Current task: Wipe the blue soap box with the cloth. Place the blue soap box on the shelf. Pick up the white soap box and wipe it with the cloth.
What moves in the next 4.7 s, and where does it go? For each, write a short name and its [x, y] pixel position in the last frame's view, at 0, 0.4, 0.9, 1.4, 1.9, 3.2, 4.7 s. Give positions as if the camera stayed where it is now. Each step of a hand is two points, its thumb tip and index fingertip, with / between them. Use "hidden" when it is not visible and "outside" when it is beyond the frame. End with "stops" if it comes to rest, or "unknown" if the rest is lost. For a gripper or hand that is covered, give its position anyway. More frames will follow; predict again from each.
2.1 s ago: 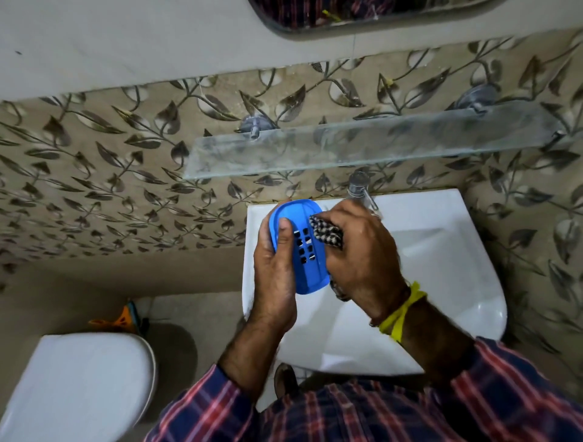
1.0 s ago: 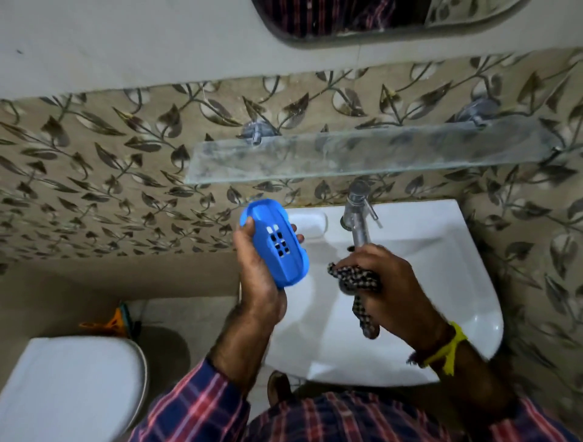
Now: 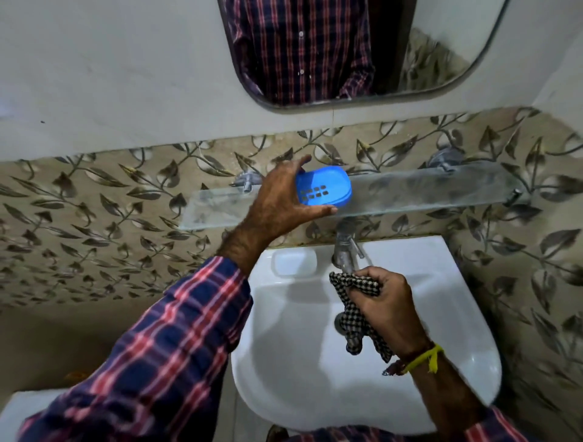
white soap box lid: [294, 262] [294, 262] [294, 262] [294, 262] [302, 286] [333, 286] [336, 283]
black and white checkered cloth: [356, 308] [361, 300] [362, 314] [359, 300] [372, 305] [358, 317] [353, 325]
left hand: [335, 213]/[307, 160] [338, 214]/[313, 157] [291, 275]/[277, 260] [293, 282]/[277, 246] [288, 296]/[311, 273] [324, 258]/[339, 247] [322, 254]/[341, 247]
right hand: [344, 287]/[348, 284] [349, 276]/[354, 275] [356, 289]/[358, 286] [353, 279]/[355, 277] [367, 283]/[370, 278] [331, 278]/[332, 276] [326, 298]/[324, 300]

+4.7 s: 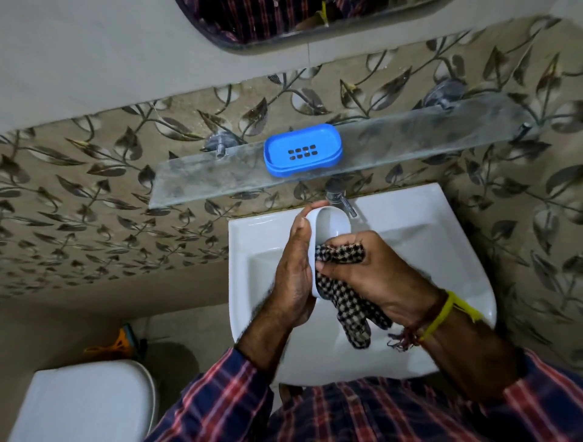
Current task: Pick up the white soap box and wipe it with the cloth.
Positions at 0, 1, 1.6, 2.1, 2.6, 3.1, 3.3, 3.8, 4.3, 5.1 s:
white soap box lid: [326, 248] [315, 244] [322, 252] [322, 258] [324, 270] [325, 271] [320, 266] [312, 260] [312, 253] [302, 238]
black and white checkered cloth: [346, 292] [328, 290] [333, 285] [330, 280] [335, 262] [345, 268] [348, 274] [338, 274] [319, 265] [309, 277]
left hand: [308, 219]/[329, 208] [294, 210]/[315, 201] [305, 213]/[325, 204] [301, 221]/[321, 211] [302, 225]/[326, 214] [308, 240]/[323, 222] [308, 238]/[319, 218] [300, 233]/[318, 216] [288, 217]/[311, 207] [273, 199]/[303, 191]
right hand: [316, 266]/[313, 269] [338, 292]/[312, 286] [347, 282]/[336, 285] [339, 285]/[331, 279] [339, 253]/[334, 245] [327, 231]/[333, 234] [320, 228]/[310, 234] [312, 232]/[307, 228] [307, 261]/[308, 267] [320, 276]/[304, 277]

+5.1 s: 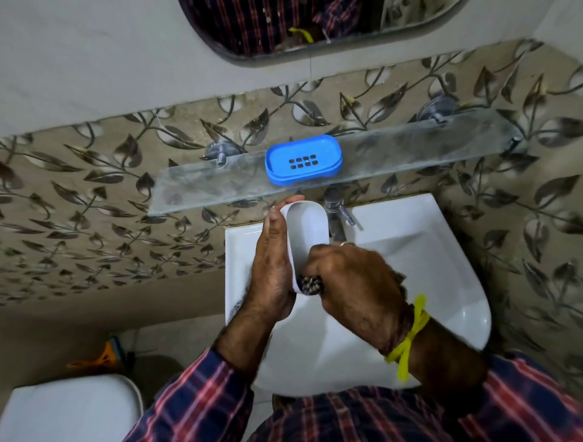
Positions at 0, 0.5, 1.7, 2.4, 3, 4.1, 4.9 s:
white soap box lid: [305, 245] [301, 244] [303, 253] [320, 283] [285, 288] [277, 297] [275, 288]
black and white checkered cloth: [312, 284] [306, 268] [334, 301] [385, 283] [316, 302] [312, 295] [324, 281]
left hand: [277, 206]/[306, 200] [273, 211]/[301, 202] [279, 216]/[298, 206] [321, 296]/[315, 257] [304, 288]/[283, 298] [302, 303]/[279, 304] [291, 307]/[267, 293]
right hand: [323, 283]/[307, 284] [311, 267]/[301, 271] [318, 301]/[306, 297] [354, 292]/[351, 286] [326, 289]/[297, 272] [322, 290]/[292, 273] [305, 294]/[297, 266]

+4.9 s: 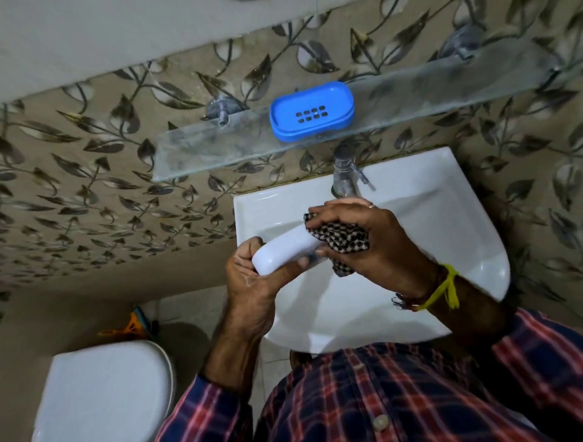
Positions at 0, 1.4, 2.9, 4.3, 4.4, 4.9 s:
white soap box lid: [290, 249] [284, 236] [298, 231] [282, 233] [284, 236] [291, 230]
black and white checkered cloth: [340, 239] [316, 240] [327, 225] [337, 226] [345, 232] [330, 240]
left hand: [307, 267]/[281, 254] [313, 238]/[280, 248] [325, 241]/[291, 231] [303, 247]/[268, 229] [304, 250]/[273, 226] [317, 237]/[294, 234]
right hand: [320, 253]/[311, 226] [330, 241]/[299, 207] [332, 227]/[306, 199] [324, 230]/[309, 194] [317, 227]/[311, 197] [339, 234]/[297, 205]

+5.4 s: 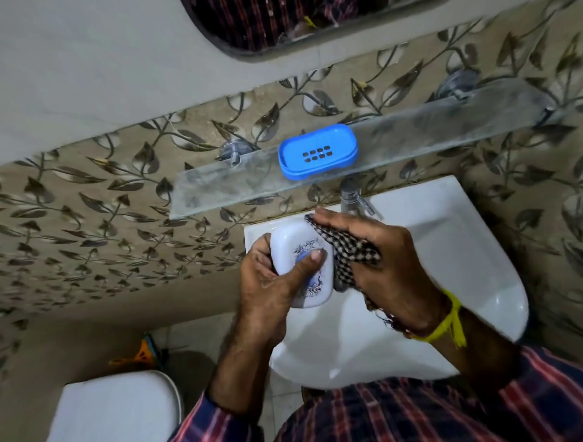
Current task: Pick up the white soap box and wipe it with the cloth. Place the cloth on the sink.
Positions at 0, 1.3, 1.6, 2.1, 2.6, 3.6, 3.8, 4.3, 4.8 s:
white soap box lid: [302, 261] [305, 257] [306, 252] [316, 272] [308, 277] [270, 278] [261, 292] [254, 288] [230, 286]
black and white checkered cloth: [348, 251] [324, 281] [328, 291] [335, 262] [339, 263] [368, 305] [361, 294] [309, 275] [294, 239]
left hand: [319, 257]/[306, 239] [277, 237]/[298, 236] [273, 234]/[294, 231] [282, 249]/[301, 248] [273, 258]/[290, 254] [238, 268]/[250, 261] [251, 272]/[251, 276] [251, 280]/[235, 277] [209, 271]/[249, 264]
right hand: [341, 259]/[321, 215] [337, 282]/[309, 262] [335, 281]/[314, 267] [348, 269]/[322, 246] [343, 262]/[320, 246] [367, 302]/[347, 287] [346, 273]/[348, 268] [295, 252]/[304, 260] [316, 225]/[329, 220]

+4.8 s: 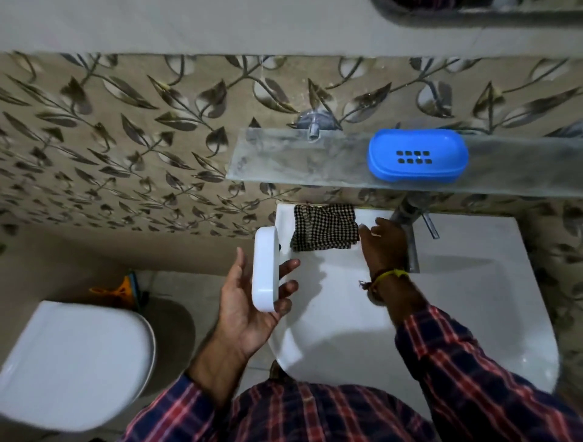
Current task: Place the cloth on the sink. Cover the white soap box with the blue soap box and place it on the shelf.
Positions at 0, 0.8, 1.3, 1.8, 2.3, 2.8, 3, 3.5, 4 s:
blue slotted soap box: [417, 156] [417, 156] [420, 147] [427, 153] [454, 200] [465, 213] [482, 219] [484, 158] [451, 170]
white soap box lid: [266, 269] [374, 288] [364, 195] [386, 127] [454, 182] [456, 192] [472, 198] [502, 126] [461, 143]
left hand: [249, 247]/[290, 251] [390, 282]/[401, 275] [382, 203]/[366, 192] [390, 135]/[392, 74] [465, 175]/[477, 116] [486, 185]/[484, 126] [512, 197]/[499, 128] [503, 171]/[479, 92] [440, 178]/[423, 99]
right hand: [359, 226]/[373, 223] [391, 245]/[394, 226] [421, 180]/[439, 111] [441, 179]/[454, 123] [482, 183]/[481, 140] [492, 188]/[487, 142] [504, 195]/[495, 148] [511, 161]/[548, 99] [475, 174]/[521, 116]

